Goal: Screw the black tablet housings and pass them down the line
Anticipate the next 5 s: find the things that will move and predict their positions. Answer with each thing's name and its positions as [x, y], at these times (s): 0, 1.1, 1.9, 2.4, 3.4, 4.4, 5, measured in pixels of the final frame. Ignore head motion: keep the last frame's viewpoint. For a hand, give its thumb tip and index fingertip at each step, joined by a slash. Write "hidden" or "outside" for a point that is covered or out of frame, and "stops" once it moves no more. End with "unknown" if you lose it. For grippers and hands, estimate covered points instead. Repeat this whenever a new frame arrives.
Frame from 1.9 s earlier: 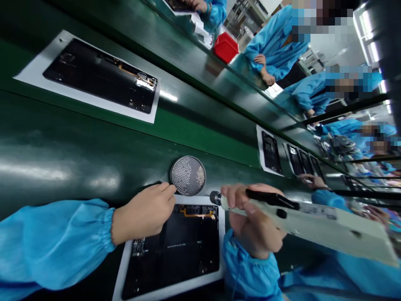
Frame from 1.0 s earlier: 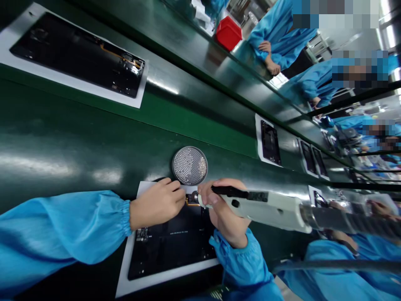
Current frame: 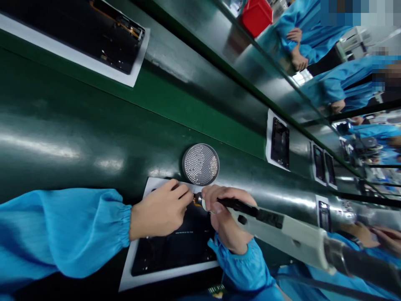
white electric screwdriver: [276, 231] [276, 171] [306, 225] [274, 224] [295, 225] outside [378, 200]
black tablet housing on white sheet: [177, 238] [177, 238] [177, 238] [177, 238] [177, 238] [183, 74] [153, 71]
black tablet housing on white sheet: [279, 143] [279, 143] [279, 143] [279, 143] [279, 143] [279, 143] [278, 132]
left hand: [187, 207]/[180, 207] [187, 208]/[190, 200] [188, 209]/[184, 202] [188, 210]/[184, 203] [185, 204]/[183, 202] [220, 23]/[214, 21] [234, 130]/[229, 128]
right hand: [215, 203]/[221, 199] [227, 159]/[237, 153] [237, 197]/[251, 187] [215, 201]/[224, 191] [234, 198]/[245, 191] [377, 193]/[385, 193] [363, 184]/[358, 182]

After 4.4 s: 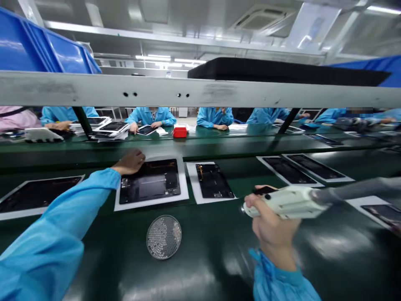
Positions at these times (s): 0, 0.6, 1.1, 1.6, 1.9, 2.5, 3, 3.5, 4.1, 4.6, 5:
white electric screwdriver: [288, 203] [271, 196] [305, 200] [287, 197] [233, 206] [189, 214] [182, 216] [182, 217] [181, 217] [197, 249] [194, 251]
black tablet housing on white sheet: [150, 180] [138, 185] stops
black tablet housing on white sheet: [213, 181] [209, 181] [209, 183] outside outside outside stops
left hand: [147, 162]/[146, 162] [197, 194]/[195, 193] [196, 186]/[193, 185] [139, 291]/[155, 274] [146, 295]/[156, 297] outside [151, 287]/[157, 291] [153, 286]/[160, 288] [155, 287]/[158, 293] [164, 280]/[170, 279] [167, 290]/[165, 294]
right hand: [249, 195]/[260, 191] [248, 191]/[252, 191] [274, 195]/[278, 194] [249, 196]/[266, 199] [208, 209]/[213, 199] [170, 221]/[172, 213] [168, 226]/[167, 216] [167, 226]/[167, 217] [168, 225]/[168, 215] [170, 258]/[172, 245] [168, 261]/[170, 248]

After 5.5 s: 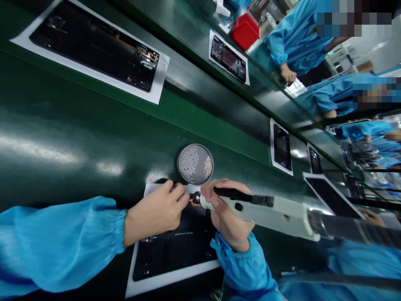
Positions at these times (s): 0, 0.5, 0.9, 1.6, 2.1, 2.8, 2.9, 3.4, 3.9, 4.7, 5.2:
white electric screwdriver: [271, 213] [267, 214] [267, 212] [264, 174] [263, 176] [265, 214] [264, 213] [258, 220] [390, 240] [400, 228] [330, 172]
black tablet housing on white sheet: [177, 239] [177, 239] [177, 239] [177, 239] [177, 239] [177, 239] [177, 239] [177, 239] [178, 226] [165, 89] [146, 79]
left hand: [182, 206]/[180, 203] [181, 206]/[179, 203] [184, 208]/[188, 200] [188, 214]/[189, 199] [187, 212]/[189, 198] [185, 214]/[186, 201] [185, 213]/[186, 201] [185, 212]/[184, 203] [169, 188]/[173, 191] [198, 53]/[195, 50] [228, 142]/[227, 136]
right hand: [214, 197]/[218, 188] [211, 197]/[216, 189] [213, 197]/[220, 188] [219, 165]/[226, 157] [220, 166]/[229, 158] [210, 199]/[217, 188] [208, 199]/[215, 188] [202, 200]/[206, 197] [302, 200]/[318, 192] [363, 195]/[369, 195] [320, 175]/[331, 163]

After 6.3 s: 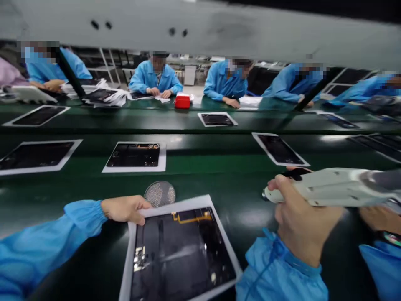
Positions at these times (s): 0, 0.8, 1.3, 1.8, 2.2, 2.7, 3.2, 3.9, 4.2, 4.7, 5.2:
white electric screwdriver: [326, 187] [174, 183] [171, 182] [166, 184] [171, 210] [175, 219] [176, 220] [170, 223] [168, 218] [170, 188] [172, 186]
black tablet housing on white sheet: [179, 255] [147, 279] stops
left hand: [146, 226]/[154, 223] [149, 231]/[150, 238] [151, 233]/[152, 237] [151, 233]/[150, 237] [154, 236]/[156, 237] [165, 238]/[163, 239] [162, 240]/[159, 244] [157, 244]/[157, 247] [157, 243]/[158, 244] [162, 253]/[163, 241] [162, 251]/[163, 244]
right hand: [275, 173]/[285, 174] [159, 188]/[162, 182] [159, 188]/[161, 182] [158, 189]/[157, 181] [162, 213]/[158, 202] [159, 222]/[157, 212] [159, 223]/[159, 214] [155, 226]/[153, 219] [156, 220]/[154, 210] [157, 191]/[159, 185] [160, 191]/[161, 184]

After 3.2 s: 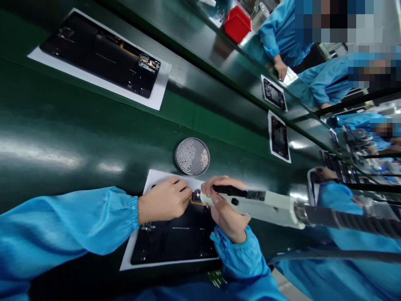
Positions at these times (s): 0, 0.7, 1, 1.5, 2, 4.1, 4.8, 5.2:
white electric screwdriver: [258, 206] [251, 208] [258, 205] [249, 162] [250, 160] hidden outside outside
black tablet housing on white sheet: [175, 232] [175, 232] [175, 232] [175, 232] [175, 232] [175, 232] [171, 212] [170, 129]
left hand: [187, 198]/[181, 199] [182, 201]/[178, 201] [185, 201]/[181, 200] [188, 210]/[187, 198] [188, 208]/[185, 200] [182, 195]/[175, 198] [171, 180]/[174, 182] [190, 80]/[187, 88]
right hand: [212, 194]/[216, 185] [206, 195]/[210, 189] [213, 192]/[217, 182] [212, 155]/[218, 148] [213, 154]/[218, 147] unknown

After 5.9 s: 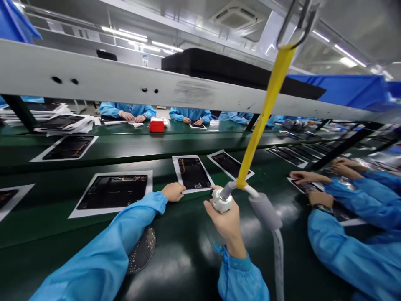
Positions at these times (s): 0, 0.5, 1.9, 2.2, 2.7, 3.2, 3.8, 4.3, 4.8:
white electric screwdriver: hidden hidden [166, 221] [160, 224] [161, 224] [167, 257] [173, 265] [172, 265] [170, 267]
black tablet housing on white sheet: [193, 173] [185, 173] outside stops
left hand: [186, 196]/[185, 191] [179, 177]/[177, 176] [116, 295]/[130, 280] [120, 299]/outside [120, 298]/outside outside [141, 298]/outside outside outside

